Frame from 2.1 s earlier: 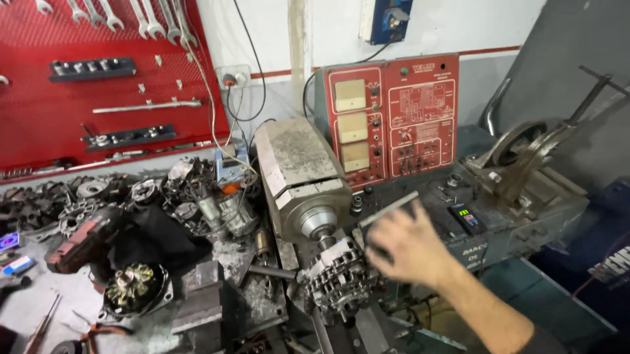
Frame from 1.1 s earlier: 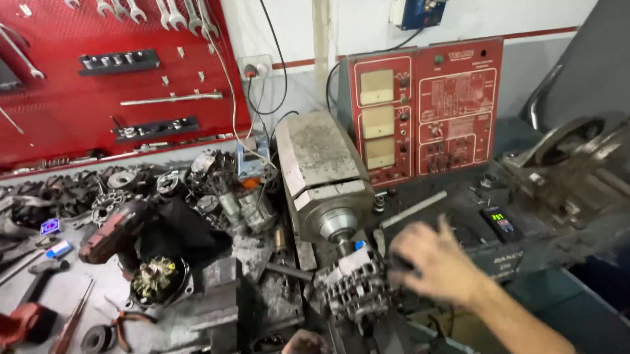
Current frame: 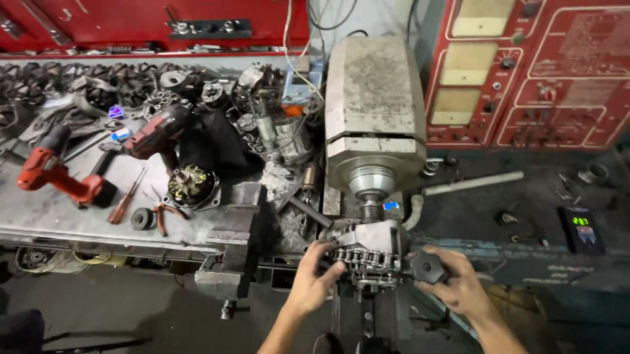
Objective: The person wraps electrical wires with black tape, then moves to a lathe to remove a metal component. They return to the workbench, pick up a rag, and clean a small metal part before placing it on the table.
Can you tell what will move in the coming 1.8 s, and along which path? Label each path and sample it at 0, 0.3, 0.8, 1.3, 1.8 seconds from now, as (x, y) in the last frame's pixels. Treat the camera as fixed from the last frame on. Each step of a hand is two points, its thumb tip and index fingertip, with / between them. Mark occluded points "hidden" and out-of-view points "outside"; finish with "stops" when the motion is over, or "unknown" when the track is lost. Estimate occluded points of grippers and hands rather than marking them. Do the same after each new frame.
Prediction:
silver alternator: (366, 252) (366, 252) (366, 252) (366, 252) (385, 250)
clamping chain with black knob: (379, 262) (373, 284) (364, 304) (363, 311) (363, 311)
left hand: (342, 266)/(338, 247) (337, 274)/(338, 253) (333, 306)/(329, 283) (333, 286)/(317, 236) (358, 257)/(355, 226)
right hand: (419, 287)/(416, 258) (413, 320)/(409, 293) (413, 338)/(413, 304) (410, 314)/(416, 252) (403, 285)/(398, 227)

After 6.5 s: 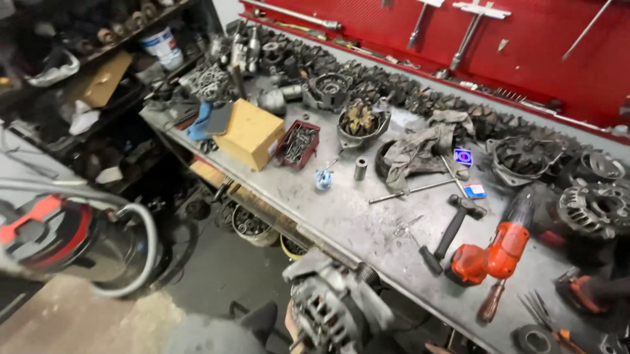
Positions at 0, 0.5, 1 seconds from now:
silver alternator: (335, 307) (352, 259) (361, 238)
left hand: (279, 339)/(290, 331) (329, 239)/(335, 237) (344, 209)/(350, 226)

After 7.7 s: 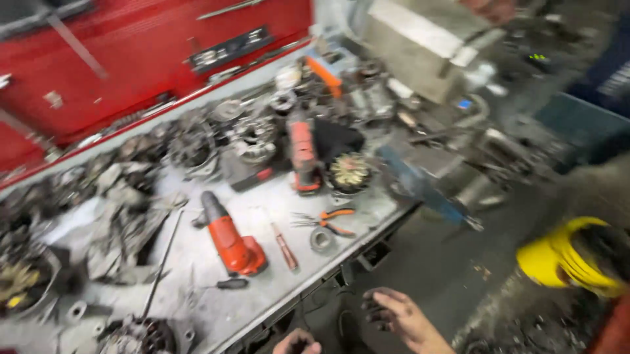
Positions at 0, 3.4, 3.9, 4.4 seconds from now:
large grey rag: (123, 224) (123, 224) (123, 224) (158, 205)
right hand: (379, 297)/(367, 296) (408, 83)/(425, 73) (416, 214)/(413, 193) (445, 212)/(445, 206)

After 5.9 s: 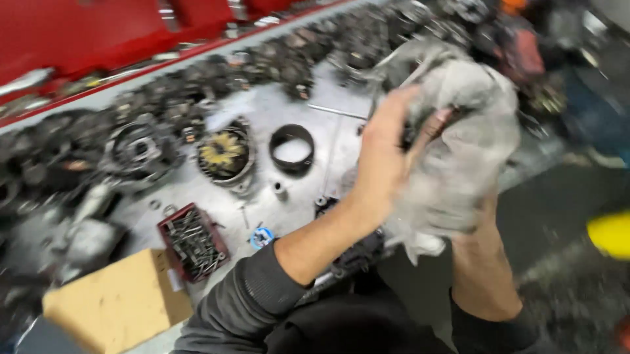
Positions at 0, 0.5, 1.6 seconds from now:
large grey rag: (453, 148) outside hidden
left hand: (448, 117)/(427, 92) (368, 228)/(367, 218) (367, 200)/(365, 198)
right hand: (510, 166)/(496, 136) outside (445, 344)/outside

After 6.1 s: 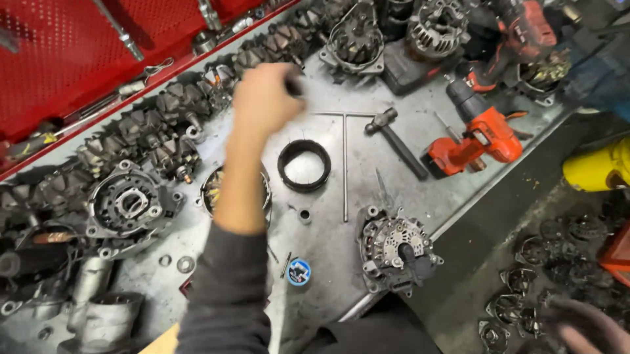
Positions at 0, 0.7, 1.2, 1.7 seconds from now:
small white wipe: hidden (461, 312) (476, 320) (478, 312)
left hand: (300, 113)/(298, 102) (286, 259)/(277, 258) (262, 256)/(261, 255) (262, 258)/(263, 254)
right hand: (545, 334)/(537, 299) (463, 323)/(453, 309) (479, 327)/(467, 315) (479, 322)/(467, 311)

